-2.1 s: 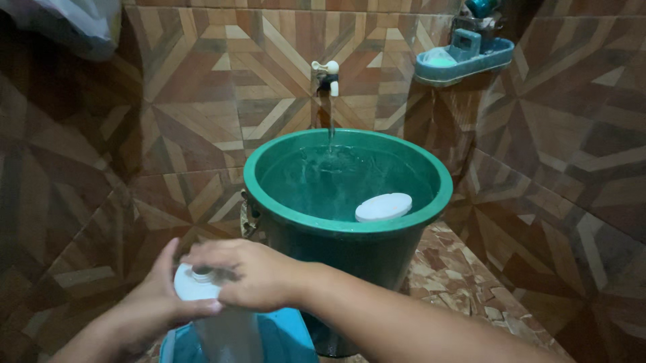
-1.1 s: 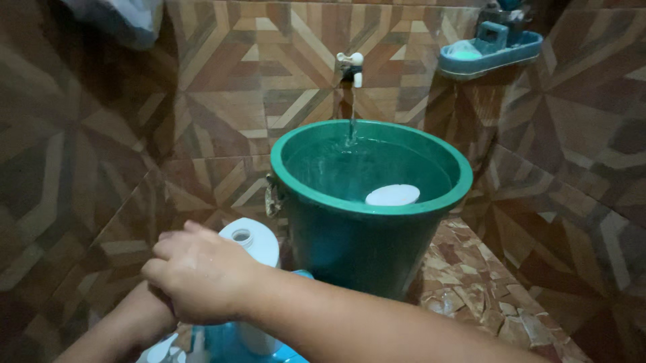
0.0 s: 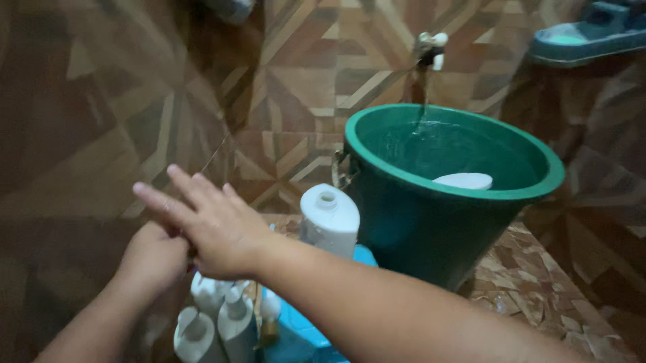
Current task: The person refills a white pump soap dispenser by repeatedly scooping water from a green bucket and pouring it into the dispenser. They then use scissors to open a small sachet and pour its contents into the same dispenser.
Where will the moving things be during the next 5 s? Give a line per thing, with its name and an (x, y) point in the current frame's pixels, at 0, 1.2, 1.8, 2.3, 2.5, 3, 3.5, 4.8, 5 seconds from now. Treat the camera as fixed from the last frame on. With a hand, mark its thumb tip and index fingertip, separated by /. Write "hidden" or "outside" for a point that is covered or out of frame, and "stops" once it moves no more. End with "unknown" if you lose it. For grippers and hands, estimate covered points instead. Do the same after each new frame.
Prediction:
scissors with pale green handles: hidden outside outside hidden hidden hidden outside (450, 136) (460, 145)
small blue and pink sachet: hidden outside outside outside outside outside outside (362, 153) (363, 143)
left hand: (194, 236)/(201, 228) (171, 356)/(182, 339) outside outside outside outside outside (341, 163)/(340, 150) (356, 171)/(339, 140)
right hand: (193, 262)/(137, 189) outside/(68, 353) outside outside outside outside outside/(190, 335) (407, 148)/(381, 127) (414, 138)/(391, 130)

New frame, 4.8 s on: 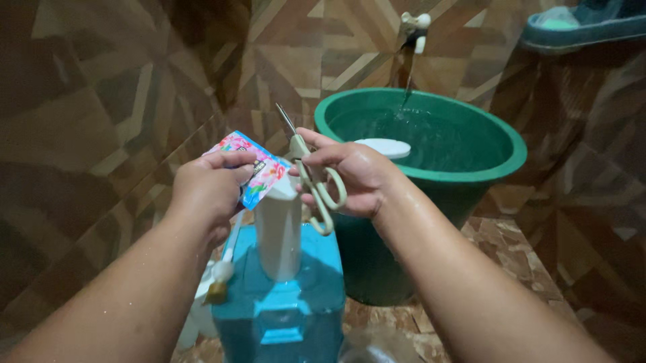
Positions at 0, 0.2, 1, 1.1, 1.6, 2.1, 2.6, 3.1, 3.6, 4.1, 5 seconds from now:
scissors with pale green handles: (305, 161) (327, 166) (325, 141) (312, 148) (272, 166) (287, 195) (252, 165) (284, 112) (217, 103) (270, 106) (316, 151)
small blue and pink sachet: (250, 167) (252, 157) (280, 163) (283, 157) (280, 144) (291, 170) (251, 143) (242, 151) (269, 153) (278, 175) (251, 169)
left hand: (253, 170)/(255, 156) (267, 177)/(256, 145) (271, 146)/(268, 140) (273, 142)/(272, 133) (270, 146)/(269, 143) (283, 158)/(292, 164) (232, 134)/(241, 146) (242, 156)/(205, 140) (278, 172)/(264, 145) (277, 155)/(286, 169) (255, 149)/(261, 149)
right hand: (310, 157)/(297, 132) (324, 144)/(310, 133) (328, 176)/(326, 129) (308, 182)/(315, 130) (373, 137)/(368, 143) (326, 132)/(308, 140) (279, 196)/(279, 165) (267, 153)/(281, 138) (272, 139)/(250, 98) (306, 152)/(289, 113) (323, 201)/(322, 172)

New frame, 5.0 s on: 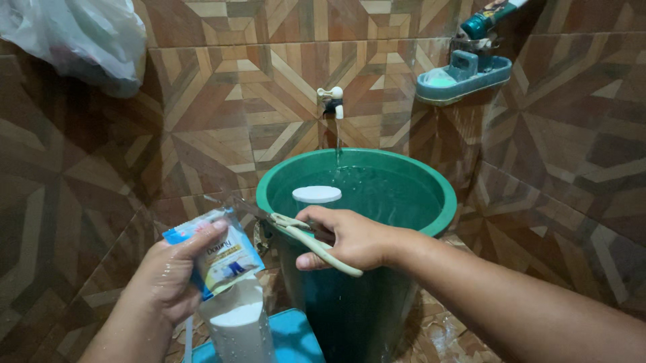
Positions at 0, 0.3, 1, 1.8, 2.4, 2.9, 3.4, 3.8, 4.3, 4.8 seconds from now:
scissors with pale green handles: (284, 223) (273, 237) (276, 245) (266, 245) (290, 340) (285, 337) stops
small blue and pink sachet: (220, 253) (219, 256) (212, 260) (212, 260) (197, 248) (225, 231) (235, 233) (234, 234) (234, 245) (238, 248)
left hand: (222, 226)/(229, 224) (220, 232)/(230, 230) (215, 237)/(223, 233) (213, 232)/(220, 233) (192, 221)/(200, 221) (193, 204)/(210, 210) (205, 205)/(228, 205) (205, 212)/(213, 207) (205, 244)/(208, 233) (207, 245)/(210, 235)
right hand: (299, 269)/(294, 237) (294, 284)/(290, 246) (294, 293)/(293, 257) (274, 291)/(282, 265) outside (277, 247)/(259, 269) (259, 230)/(244, 230) (257, 233)/(250, 219) (252, 252)/(252, 226) (248, 261)/(252, 229)

